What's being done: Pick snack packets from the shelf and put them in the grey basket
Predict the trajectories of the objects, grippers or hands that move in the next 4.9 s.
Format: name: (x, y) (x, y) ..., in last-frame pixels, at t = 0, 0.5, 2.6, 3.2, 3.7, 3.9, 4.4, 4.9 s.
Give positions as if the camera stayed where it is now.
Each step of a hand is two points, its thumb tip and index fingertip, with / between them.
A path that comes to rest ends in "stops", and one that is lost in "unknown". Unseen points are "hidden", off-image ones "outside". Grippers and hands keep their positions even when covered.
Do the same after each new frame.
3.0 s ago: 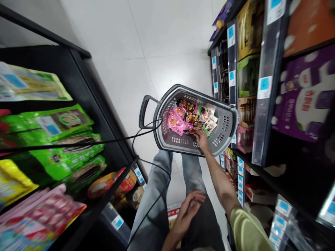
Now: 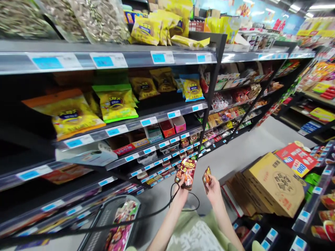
bunch of dark brown snack packets: (187, 173) (185, 164) (197, 140) (206, 140) (207, 145) (206, 145) (204, 141) (205, 147)
left hand: (185, 177)/(183, 170) (179, 164)/(179, 161) (195, 142)/(193, 145) (205, 142)/(201, 139) (203, 140)/(203, 141) (208, 141)/(202, 140) (204, 140)/(198, 137) (202, 138)/(201, 138)
right hand: (207, 174)/(207, 174) (188, 161)/(189, 159) (218, 134)/(216, 134) (209, 134)/(208, 136) (207, 137)/(208, 138) (206, 138)/(206, 138) (204, 137)/(202, 138) (205, 139)/(202, 143)

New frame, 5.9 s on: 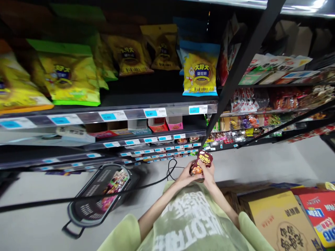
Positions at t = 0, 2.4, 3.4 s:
bunch of dark brown snack packets: (200, 165) (182, 142) (184, 140)
right hand: (199, 162)/(203, 159) (185, 144)/(180, 141) (183, 141)/(184, 139)

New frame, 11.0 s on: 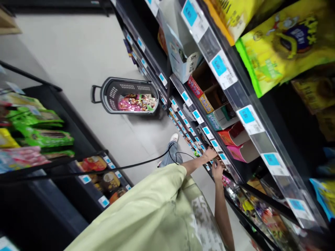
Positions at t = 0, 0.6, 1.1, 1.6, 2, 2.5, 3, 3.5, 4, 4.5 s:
bunch of dark brown snack packets: hidden hidden hidden hidden (143, 106) (143, 106) (143, 106) (140, 104) (136, 103) (137, 104)
right hand: (213, 162)/(213, 159) (207, 182)/(208, 177) (212, 154)/(214, 154) (162, 149)/(164, 148) (143, 110)/(143, 110) (136, 99)/(138, 96) (140, 103)/(139, 99) (136, 99)/(135, 99) (128, 93)/(127, 93) (133, 99)/(131, 100)

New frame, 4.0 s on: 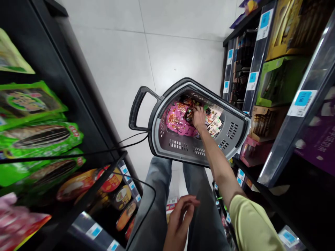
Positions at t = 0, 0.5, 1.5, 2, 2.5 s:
bunch of dark brown snack packets: (192, 114) (193, 118) (196, 129) (216, 210) outside
left hand: (192, 204)/(195, 199) (191, 205)/(195, 199) (193, 212)/(194, 206) outside unknown
right hand: (196, 114)/(192, 109) (199, 129)/(194, 127) (195, 131)/(194, 127) outside unknown

